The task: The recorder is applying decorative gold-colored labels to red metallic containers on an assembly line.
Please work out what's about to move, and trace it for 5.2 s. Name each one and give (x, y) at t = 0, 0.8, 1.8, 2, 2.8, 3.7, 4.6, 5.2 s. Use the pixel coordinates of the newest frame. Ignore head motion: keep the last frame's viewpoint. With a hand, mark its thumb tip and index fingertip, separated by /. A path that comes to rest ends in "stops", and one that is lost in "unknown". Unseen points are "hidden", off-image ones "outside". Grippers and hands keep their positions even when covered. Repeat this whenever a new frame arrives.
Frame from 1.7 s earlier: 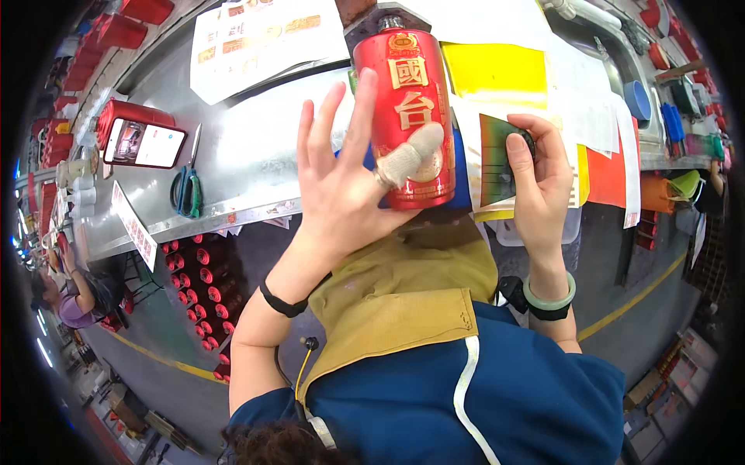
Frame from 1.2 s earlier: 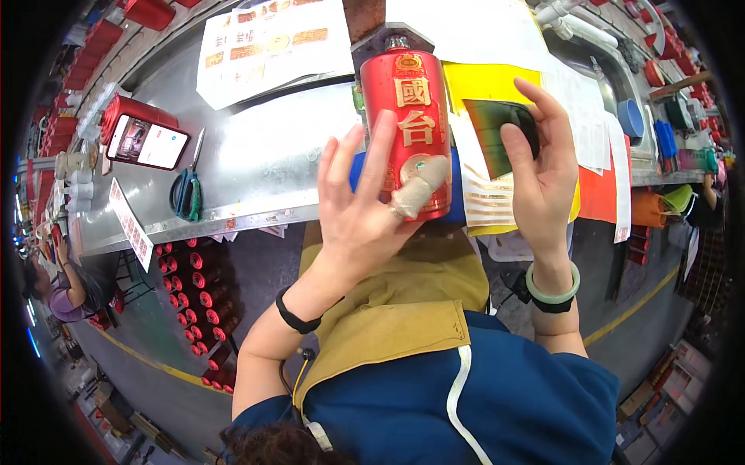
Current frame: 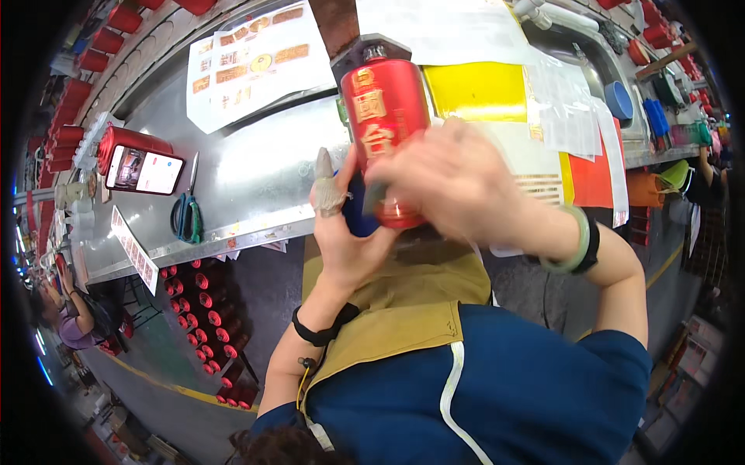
dark green scraper with black grip: (376, 195) (404, 162) (382, 234) (410, 125) (505, 150) (490, 218) (488, 210) (487, 206)
thin gold label strip: hidden hidden hidden hidden (480, 166) (424, 226) (427, 214) (426, 215)
left hand: (402, 213)/(345, 152) (387, 214)/(354, 147) (402, 210)/(349, 148) (409, 211)/(354, 150) (404, 209)/(359, 161) (401, 218)/(355, 158) (401, 218)/(349, 159) (394, 226)/(397, 215)
right hand: (410, 193)/(393, 178) (435, 181)/(423, 180) (421, 217)/(403, 211) (431, 168)/(416, 151) (483, 167)/(499, 154) (450, 227)/(452, 225) unknown

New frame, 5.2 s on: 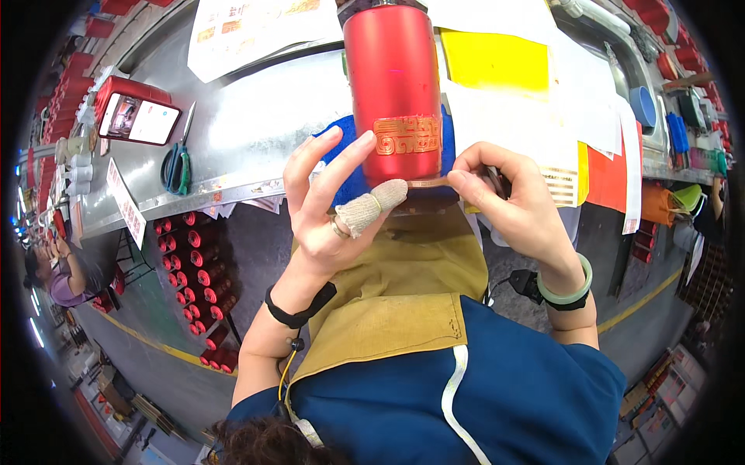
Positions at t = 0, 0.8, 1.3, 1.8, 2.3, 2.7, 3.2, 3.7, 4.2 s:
thin gold label strip: (426, 183) (425, 182) (417, 182) (414, 184) (407, 188) (424, 183) (415, 184) (430, 180) (419, 184)
left hand: (389, 191)/(392, 178) (391, 182)/(403, 178) (387, 183)/(396, 176) (382, 181)/(369, 156) (377, 184)/(360, 164) (379, 188)/(391, 176) (385, 181)/(374, 160) (411, 188)/(416, 179) (393, 185)/(402, 179)
right hand: (453, 178)/(458, 186) (449, 177)/(458, 187) (450, 175)/(458, 183) (447, 175)/(454, 183) (445, 191)/(454, 195) (464, 177)/(470, 183) (456, 173)/(460, 182) (452, 174)/(460, 182) (449, 177)/(458, 185)

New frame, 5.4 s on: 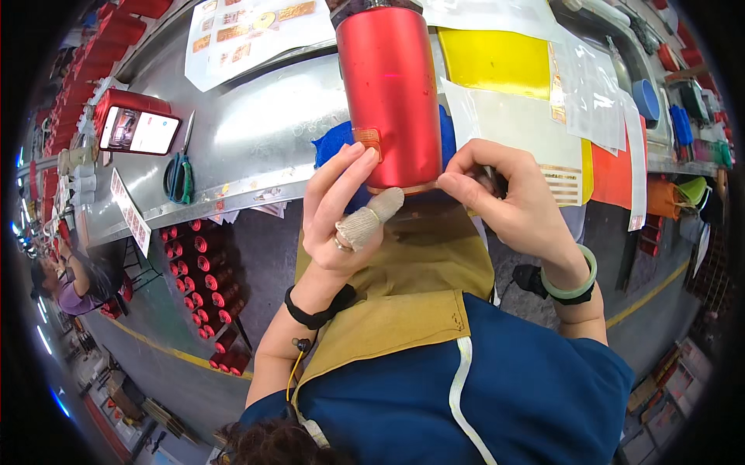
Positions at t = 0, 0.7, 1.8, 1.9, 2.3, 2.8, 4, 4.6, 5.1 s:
dark green scraper with black grip: (494, 181) (498, 191) (486, 180) (485, 180) (483, 181) (490, 173) (475, 199) (465, 193) (464, 192)
left hand: (387, 188)/(398, 185) (386, 191)/(367, 171) (397, 189)/(412, 179) (396, 186)/(411, 180) (393, 193)/(401, 184) (391, 185)/(388, 177) (404, 192)/(406, 190) (396, 189)/(394, 185) (388, 187)/(403, 190)
right hand: (445, 180)/(454, 188) (444, 194)/(455, 195) (440, 180)/(453, 185) (438, 182)/(452, 185) (435, 184)/(447, 183) (472, 161)/(474, 157) (445, 188)/(454, 178) (427, 187)/(447, 177) (425, 189)/(447, 176)

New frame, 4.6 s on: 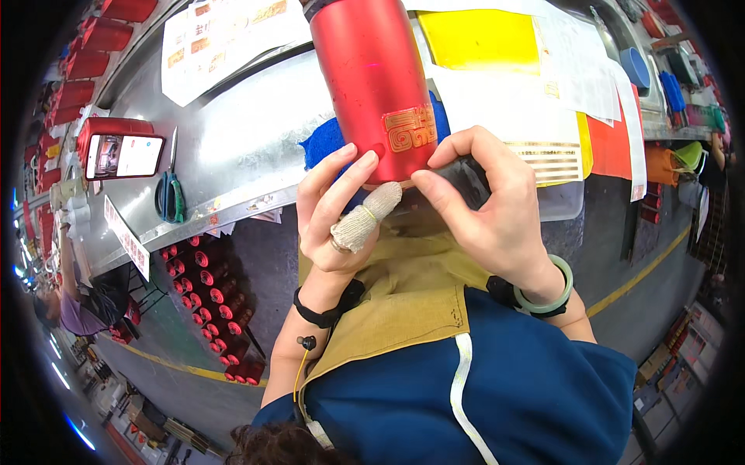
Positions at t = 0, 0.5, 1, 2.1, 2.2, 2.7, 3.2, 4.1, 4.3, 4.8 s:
dark green scraper with black grip: (464, 180) (463, 180) (473, 177) (492, 153) (496, 142) (458, 164) (440, 178) stops
left hand: (391, 184)/(389, 180) (383, 182)/(399, 184) (389, 184)/(391, 179) (387, 188)/(410, 180) (397, 184)/(419, 173) (389, 184)/(377, 146) (391, 174)/(343, 103) (393, 170)/(350, 99) (392, 153)/(405, 93) (396, 158)/(406, 98)
right hand: (424, 179)/(444, 165) (422, 181)/(443, 165) (433, 170)/(446, 162) (490, 145)/(489, 123) (499, 141)/(503, 100) (481, 180)/(470, 164) (455, 214)/(439, 195) (455, 207)/(434, 191) (452, 208)/(431, 192) (449, 212)/(433, 195)

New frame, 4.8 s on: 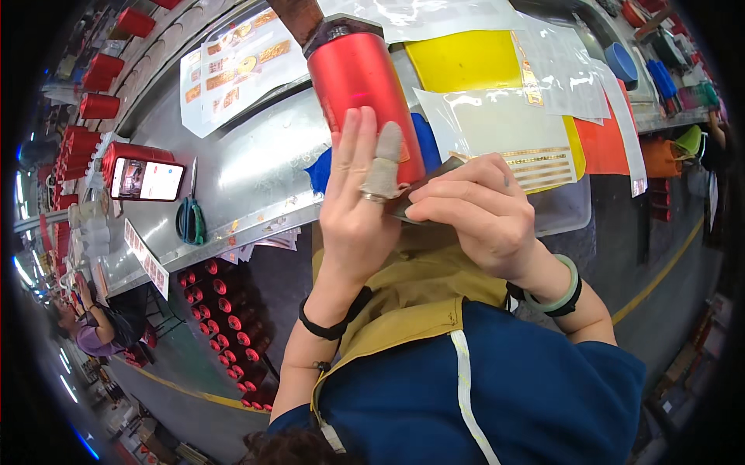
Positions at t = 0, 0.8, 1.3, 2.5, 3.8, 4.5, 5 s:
dark green scraper with black grip: (424, 188) (432, 186) (427, 187) (425, 172) (469, 125) (455, 118) (417, 95)
thin gold label strip: hidden hidden (392, 194) (381, 200) (380, 205) (408, 197) (399, 202)
left hand: (393, 176)/(392, 120) (392, 177)/(404, 128) (390, 183)/(374, 132) (389, 189)/(341, 137) (411, 198)/(405, 168) (403, 192)/(393, 133) (398, 193)/(340, 143)
right hand: (441, 219)/(423, 204) (445, 208)/(424, 200) (450, 205)/(430, 198) (446, 192)/(425, 184) (462, 126)/(472, 97) (454, 118)/(449, 87) (434, 101)/(408, 86)

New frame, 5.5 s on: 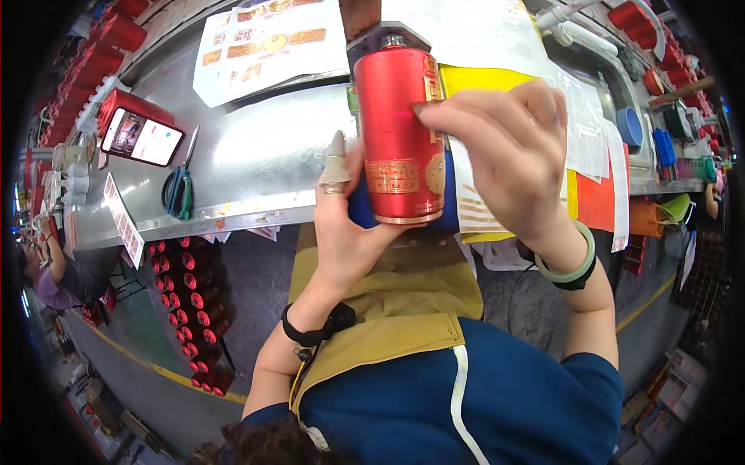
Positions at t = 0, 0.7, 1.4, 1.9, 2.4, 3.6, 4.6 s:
dark green scraper with black grip: (426, 110) (465, 94) (493, 155) (494, 164) (494, 159) (434, 95) (427, 213)
left hand: (417, 207)/(352, 138) (406, 217)/(354, 139) (395, 201)/(363, 128) (405, 227)/(409, 192) (414, 218)/(401, 169) (407, 214)/(359, 142) (397, 214)/(353, 141)
right hand: (448, 148)/(437, 123) (476, 99)/(465, 74) (488, 157)/(497, 135) (491, 160)/(499, 137) (492, 152)/(500, 130) (453, 108)/(443, 98) (452, 205)/(439, 193)

